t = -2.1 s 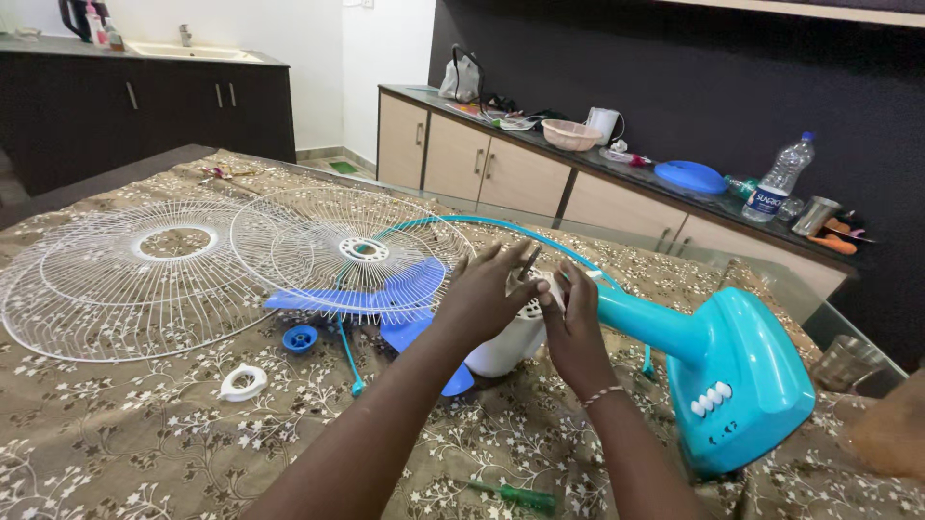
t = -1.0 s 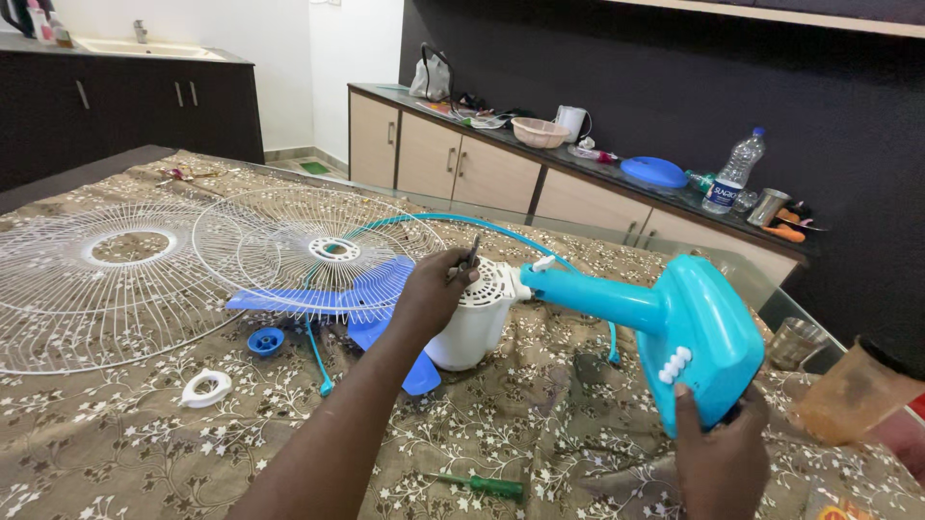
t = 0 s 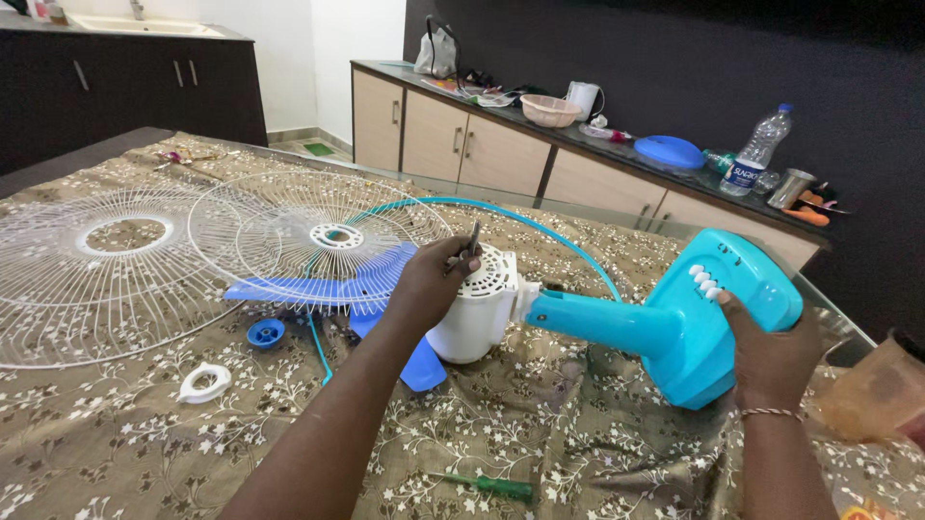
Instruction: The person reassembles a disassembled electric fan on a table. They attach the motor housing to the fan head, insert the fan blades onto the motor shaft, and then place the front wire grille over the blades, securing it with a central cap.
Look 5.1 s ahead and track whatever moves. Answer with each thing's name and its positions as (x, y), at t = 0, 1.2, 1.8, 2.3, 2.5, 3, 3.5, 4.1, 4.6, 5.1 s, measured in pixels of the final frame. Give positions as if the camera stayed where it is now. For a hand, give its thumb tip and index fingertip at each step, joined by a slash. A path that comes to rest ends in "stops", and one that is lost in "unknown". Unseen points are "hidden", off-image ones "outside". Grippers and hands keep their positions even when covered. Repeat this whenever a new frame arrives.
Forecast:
teal fan body with white motor housing: (604, 322) (615, 333) (606, 332) (614, 339) (615, 341) (613, 343) (615, 347) (607, 342) (613, 341) (609, 325)
white wire rear grille with perforated hub: (335, 235) (335, 235) (329, 239) (331, 225) (330, 215) (289, 208) (301, 181) (451, 157) (486, 194) (487, 213)
left hand: (479, 262)/(473, 246) (455, 269)/(451, 239) (341, 310)/(344, 311) (331, 295)/(346, 288) (328, 293)/(339, 292) (302, 291)/(303, 294) (310, 282)/(312, 270) (404, 292)/(404, 275) (426, 316)/(422, 304) (418, 333)/(414, 324)
right hand: (719, 298)/(755, 288) (463, 335)/(476, 273) (462, 342)/(465, 284) (467, 343)/(466, 285) (468, 344)/(466, 288) (469, 344)/(467, 286) (466, 343)/(466, 285) (461, 345)/(463, 288) (459, 339)/(477, 289) (463, 342)/(476, 313)

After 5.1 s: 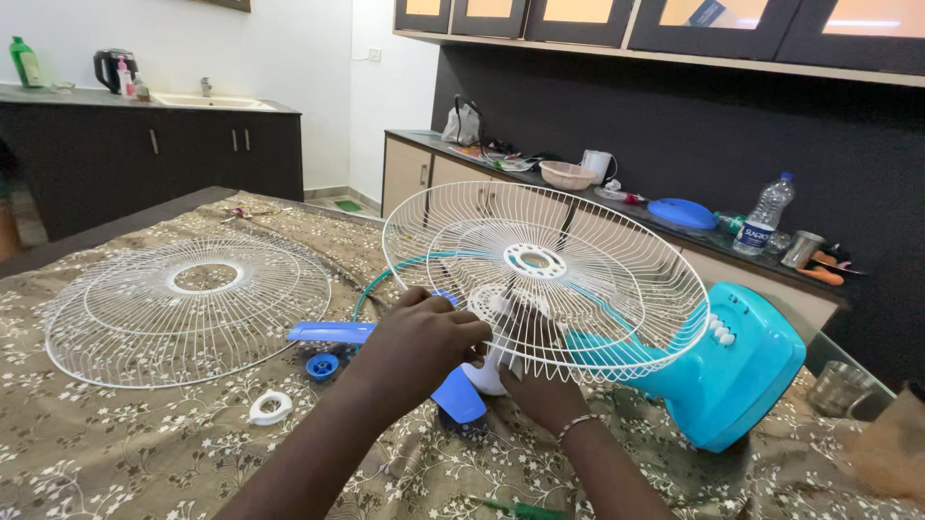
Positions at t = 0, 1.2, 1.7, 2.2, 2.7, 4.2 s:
white wire rear grille with perforated hub: (535, 261) (506, 291) (507, 301) (512, 300) stops
left hand: (477, 357)/(473, 349) (462, 384)/(454, 368) (434, 367)/(455, 350) (425, 373)/(443, 343) (423, 328)/(370, 280) (375, 304)/(368, 285)
right hand: (502, 378)/(513, 353) (527, 382)/(529, 354) (629, 355)/(644, 342) (668, 331)/(659, 306) (690, 317)/(652, 312) (687, 326)/(683, 315)

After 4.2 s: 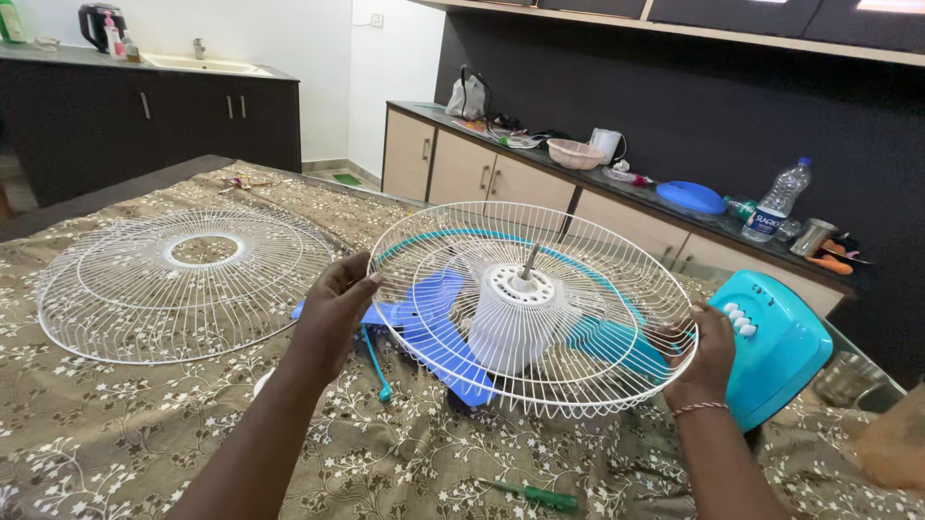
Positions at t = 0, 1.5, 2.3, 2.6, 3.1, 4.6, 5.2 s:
white plastic locking ring nut: (263, 383) (263, 383) hidden hidden (257, 404) (503, 299) (555, 261)
left hand: (377, 277)/(370, 257) (387, 245)/(379, 230) (315, 357)/(314, 344) (302, 397)/(292, 358) (290, 397)/(278, 378) (494, 281)/(483, 271) (531, 255)/(525, 247)
right hand: (699, 310)/(695, 299) (694, 335)/(680, 346) (546, 396)/(559, 390) (494, 406)/(498, 410) (480, 414)/(478, 407) (513, 318)/(509, 297) (527, 269)/(536, 246)

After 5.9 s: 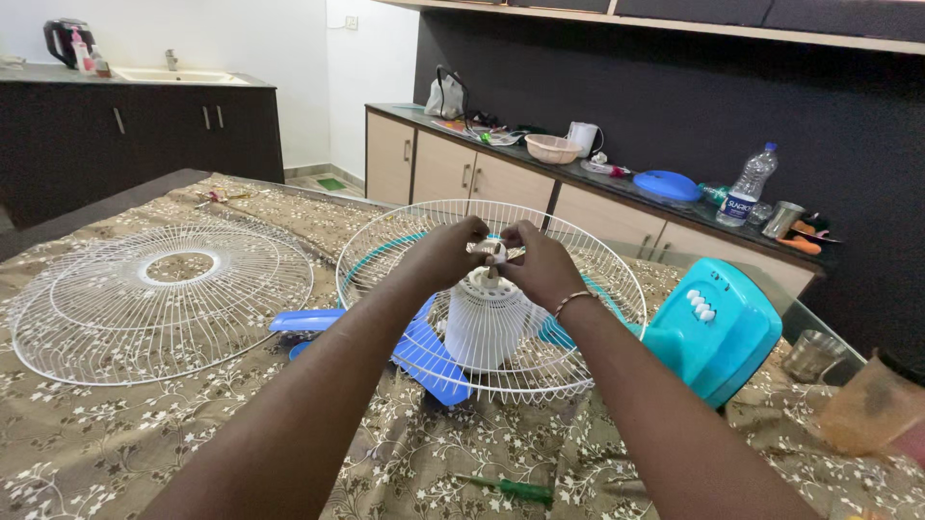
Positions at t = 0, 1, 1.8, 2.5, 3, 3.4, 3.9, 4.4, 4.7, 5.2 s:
white plastic locking ring nut: (493, 253) (487, 276) stops
left hand: (487, 263)/(483, 234) (481, 289)/(489, 262) (480, 285)/(474, 266) (473, 279)/(479, 263) (489, 286)/(482, 266) (480, 280)/(472, 275) (484, 275)/(470, 269) (486, 273)/(478, 266) (487, 274)/(475, 271) (468, 279)/(475, 243)
right hand: (491, 267)/(503, 242) (499, 286)/(496, 264) (492, 288)/(497, 268) (484, 300)/(501, 265) (498, 288)/(503, 264) (500, 285)/(503, 260) (502, 285)/(506, 260) (504, 284)/(507, 259) (508, 284)/(507, 260) (497, 287)/(508, 261)

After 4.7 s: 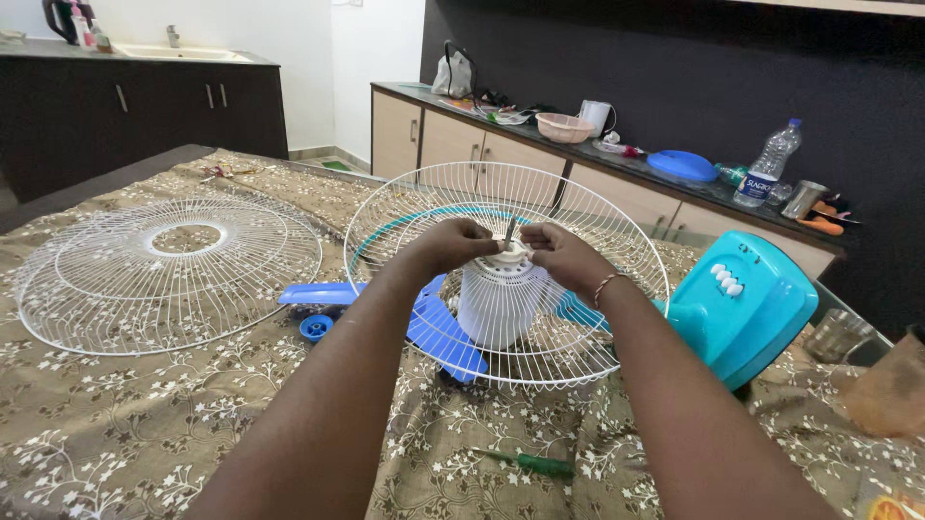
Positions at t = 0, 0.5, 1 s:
left hand: (501, 247)/(488, 245) (482, 252)/(488, 216) (482, 255)/(495, 227)

